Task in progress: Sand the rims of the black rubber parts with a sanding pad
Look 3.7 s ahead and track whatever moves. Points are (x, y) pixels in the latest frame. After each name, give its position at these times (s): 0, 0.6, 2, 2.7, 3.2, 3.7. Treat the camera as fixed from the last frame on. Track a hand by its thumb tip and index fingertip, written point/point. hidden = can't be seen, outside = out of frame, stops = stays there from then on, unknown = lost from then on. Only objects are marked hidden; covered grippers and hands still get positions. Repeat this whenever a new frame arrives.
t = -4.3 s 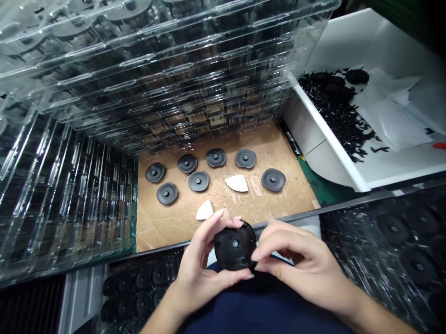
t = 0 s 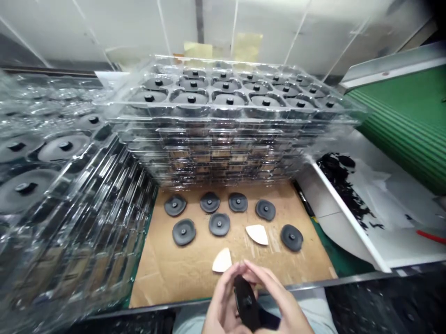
black rubber disc: (245, 302) (194, 302) (273, 311) (245, 293) (264, 305) outside
white wedge-shaped sanding pad: (222, 262) (224, 290) (281, 264) (277, 327) (299, 305) (284, 294)
left hand: (248, 330)/(238, 270) (178, 324)/(188, 277) outside/(260, 273) (253, 297)/(241, 264) (272, 322)/(254, 270) (266, 301)/(275, 292)
right hand: (246, 331)/(242, 263) (226, 283)/(216, 278) (277, 267)/(259, 263) (264, 325)/(241, 320) (299, 304)/(277, 298) (274, 303)/(249, 319)

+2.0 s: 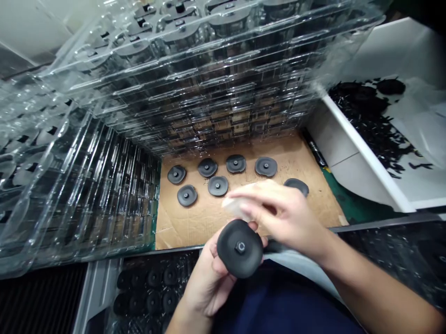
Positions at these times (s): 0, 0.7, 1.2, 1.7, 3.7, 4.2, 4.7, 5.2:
black rubber disc: (240, 248) (223, 236) (232, 243) (238, 267) (228, 237) (228, 250) (227, 246) (225, 242)
white wedge-shaped sanding pad: (236, 206) (217, 256) (242, 239) (222, 230) (228, 225) (223, 224) (219, 223) (216, 211)
left hand: (224, 264)/(237, 220) (226, 238)/(225, 215) (232, 255)/(231, 218) (241, 242)/(251, 235) (226, 247)/(227, 214) (223, 249)/(233, 226) unknown
right hand: (244, 212)/(227, 210) (223, 257)/(203, 253) (263, 242)/(242, 237) (228, 239)/(209, 252) (241, 239)/(225, 239) (247, 223)/(240, 226) (226, 239)/(211, 242) (229, 215)/(213, 220)

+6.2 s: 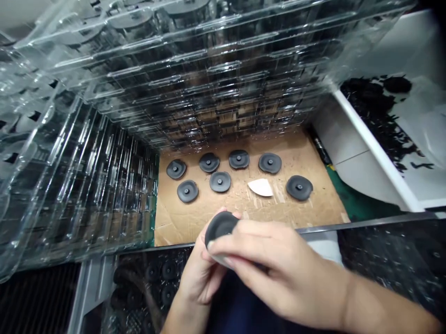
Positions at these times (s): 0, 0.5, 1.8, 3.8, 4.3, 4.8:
black rubber disc: (223, 234) (233, 250) (236, 245) (224, 297) outside hidden
white wedge-shaped sanding pad: (222, 260) (236, 203) (225, 214) (227, 218) stops
left hand: (228, 235)/(224, 212) (223, 254)/(241, 225) (228, 251)/(236, 219) (199, 295)/(218, 293) outside outside
right hand: (230, 251)/(209, 250) (245, 202)/(226, 205) (237, 220)/(221, 222) (250, 309)/(245, 290) unknown

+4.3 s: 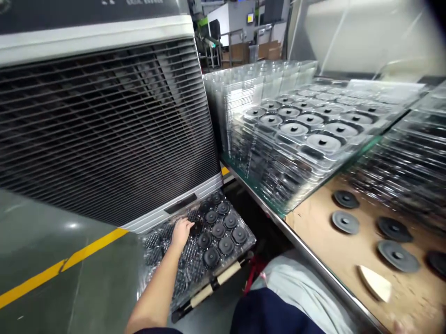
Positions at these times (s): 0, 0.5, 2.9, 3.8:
black rubber disc: hidden hidden outside (371, 241)
white wedge-shaped sanding pad: (376, 283) (376, 283) (376, 283) (364, 271)
left hand: (194, 218)/(192, 213) (204, 225)/(203, 222) outside (370, 236)/(356, 228)

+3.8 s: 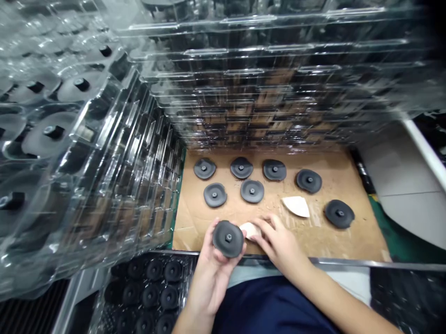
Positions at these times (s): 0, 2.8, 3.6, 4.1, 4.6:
black rubber disc: (228, 238) hidden (279, 268) (313, 283) (324, 285)
white wedge-shaped sanding pad: (249, 231) hidden (304, 313) (338, 284) (304, 261)
right hand: (254, 233)/(249, 223) (352, 274)/(310, 277) (316, 310)/(289, 313) (392, 308)/(348, 296) (372, 265)/(326, 262)

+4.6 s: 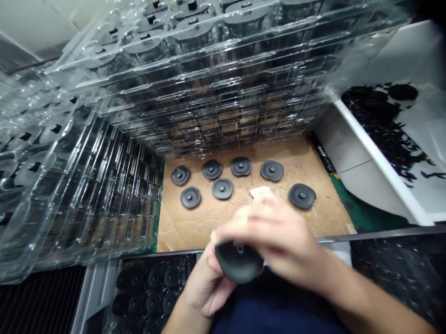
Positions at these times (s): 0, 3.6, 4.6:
black rubber disc: (239, 253) (230, 236) (220, 243)
white wedge-shaped sanding pad: (219, 236) (240, 201) (210, 255)
left hand: (221, 254)/(241, 222) (230, 241)/(228, 213) (226, 247)/(224, 210)
right hand: (246, 227)/(226, 232) (246, 205)/(231, 204) (229, 257)/(207, 252)

